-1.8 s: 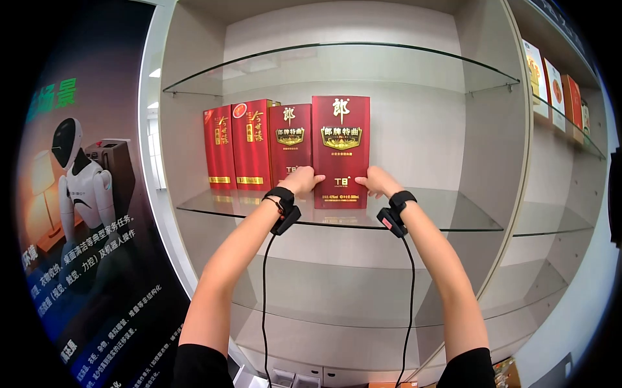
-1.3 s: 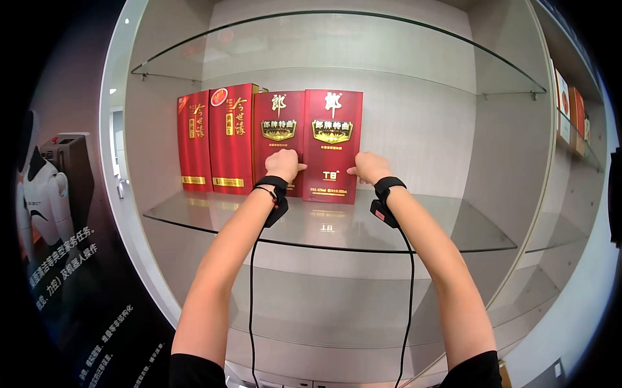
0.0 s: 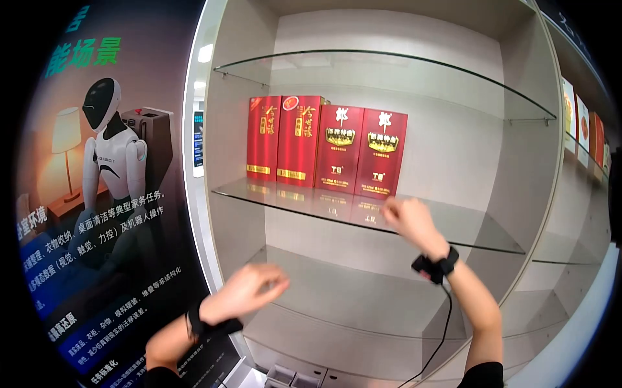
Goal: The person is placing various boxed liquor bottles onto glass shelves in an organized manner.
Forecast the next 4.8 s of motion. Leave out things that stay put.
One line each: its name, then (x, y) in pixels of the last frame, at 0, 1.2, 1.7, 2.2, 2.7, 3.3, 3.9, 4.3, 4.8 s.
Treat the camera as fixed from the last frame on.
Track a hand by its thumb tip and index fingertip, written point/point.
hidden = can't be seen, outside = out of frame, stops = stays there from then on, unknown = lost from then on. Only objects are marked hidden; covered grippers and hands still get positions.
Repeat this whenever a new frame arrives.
red Lang T8 liquor box: hidden outside outside outside outside outside (355, 377) (378, 380) (326, 358)
left hand: (285, 283)/(280, 282) outside outside outside outside outside outside/(321, 371) outside/(346, 367) (318, 387)/(315, 362)
right hand: (385, 208)/(387, 212) outside outside outside outside outside (375, 387)/(383, 380) (399, 381)/(403, 375) (390, 377)/(396, 340)

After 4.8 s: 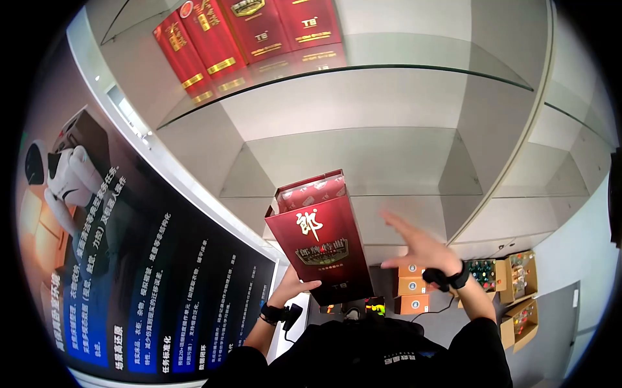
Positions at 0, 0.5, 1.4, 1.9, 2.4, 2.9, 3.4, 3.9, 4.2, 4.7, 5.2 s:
red Lang T8 liquor box: (320, 244) (312, 270) outside outside outside stops
left hand: (321, 280)/(312, 251) (314, 305)/(306, 273) outside (346, 3)/(339, 10) (339, 6)/(323, 14) (347, 13)/(331, 16) (345, 14)/(331, 15) (325, 14)/(319, 18) (271, 112)/(277, 109) (283, 310)/(286, 318) (262, 311)/(267, 313)
right hand: (386, 261)/(383, 210) (352, 302)/(353, 245) outside (394, 9)/outside outside outside/(390, 4) (375, 2)/(387, 5) (366, 11)/(388, 3) (380, 63)/(381, 54) (438, 277)/(434, 282) (350, 285)/(348, 286)

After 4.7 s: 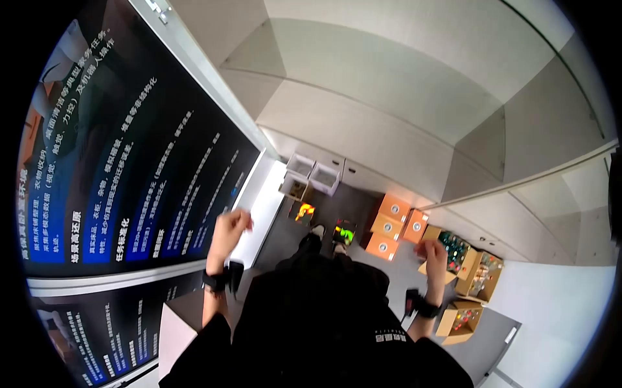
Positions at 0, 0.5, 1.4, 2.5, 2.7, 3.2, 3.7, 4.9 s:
white Guoyuan liquor box: (325, 178) (325, 178) (317, 174) (328, 186) (335, 192) (332, 205) (245, 171) (227, 121)
left hand: (248, 211)/(249, 221) (225, 207)/(230, 210) (259, 248)/(262, 249) (283, 228)/(279, 219) (304, 223)/(288, 192) (306, 223)/(297, 169) (230, 177)/(232, 157) (207, 130)/(219, 118)
right hand: (426, 239)/(419, 242) (333, 206)/(331, 207) (319, 187)/(322, 185) (344, 193)/(348, 190) (353, 191)/(360, 192) (355, 177)/(379, 179) (303, 152)/(315, 138) (248, 146)/(275, 102)

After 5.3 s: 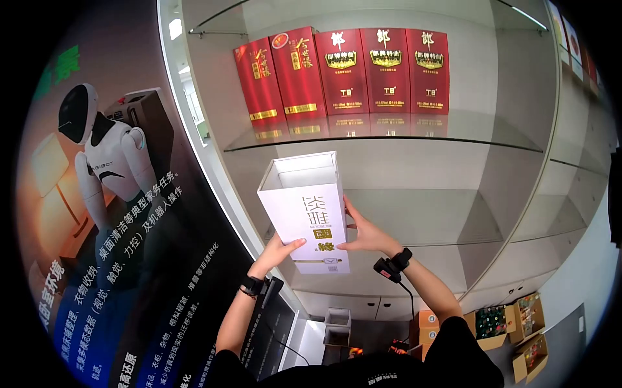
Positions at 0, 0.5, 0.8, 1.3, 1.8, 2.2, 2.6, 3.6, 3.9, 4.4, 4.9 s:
white Guoyuan liquor box: (309, 215) (320, 236) (315, 220) (318, 210) (321, 212) (315, 200) (299, 184) (293, 178) stops
left hand: (304, 238)/(301, 222) (309, 236)/(305, 230) (302, 222)/(298, 212) (306, 220)/(298, 205) (303, 200)/(296, 173) (301, 197)/(287, 168) (296, 197)/(284, 172) (305, 206)/(294, 188) (282, 286)/(282, 276) (270, 324)/(274, 327) (306, 316)/(310, 317)
right hand: (339, 245)/(345, 193) (342, 252)/(348, 211) (337, 236)/(344, 191) (338, 227)/(345, 187) (337, 192)/(335, 174) (319, 178)/(322, 161) (295, 164)/(298, 146) (292, 149)/(289, 135) (291, 172)/(288, 156) (389, 301)/(387, 304) (373, 310)/(370, 310)

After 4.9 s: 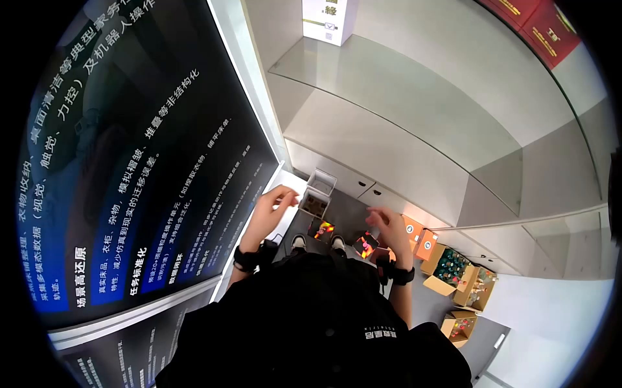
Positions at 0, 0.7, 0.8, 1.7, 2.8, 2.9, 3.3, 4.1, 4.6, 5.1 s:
white Guoyuan liquor box: (322, 182) (322, 182) (322, 182) (328, 186) (364, 198) (361, 199) (360, 196) (304, 156) (316, 176) (367, 78)
left hand: (291, 193)/(296, 194) (286, 213)/(289, 213) (285, 221)/(287, 221) (277, 253)/(279, 254) (318, 227)/(314, 176) (324, 226)/(326, 173) (318, 214)/(332, 159) (283, 182)/(280, 152) (298, 196)/(292, 165) (349, 105)/(342, 77)
right hand: (374, 212)/(371, 208) (336, 213)/(339, 216) (337, 211)/(340, 214) (338, 194)/(340, 198) (398, 215)/(401, 224) (397, 215)/(402, 225) (394, 217)/(399, 231) (347, 204)/(355, 154) (346, 208)/(363, 156) (386, 134)/(424, 80)

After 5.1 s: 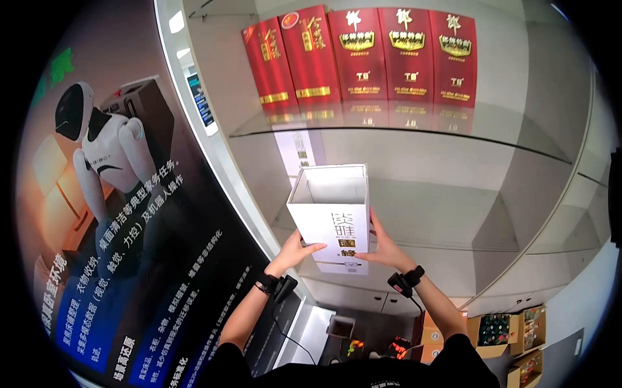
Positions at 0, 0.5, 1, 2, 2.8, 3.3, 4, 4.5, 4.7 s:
white Guoyuan liquor box: (334, 219) (343, 195) (343, 195) (332, 151) (329, 151) (328, 151) (325, 160) stops
left hand: (325, 243)/(318, 224) (334, 209)/(317, 184) (321, 195)/(311, 167) (316, 145)/(310, 123) (312, 140)/(307, 119) (311, 141)/(307, 121) (256, 337)/(255, 333) (287, 303)/(286, 304) (321, 287)/(321, 285)
right hand: (356, 254)/(371, 205) (357, 216)/(373, 180) (363, 193)/(363, 168) (346, 137)/(348, 122) (338, 138)/(341, 122) (339, 132)/(341, 121) (336, 164)/(342, 137) (401, 298)/(400, 295) (401, 296)/(402, 289)

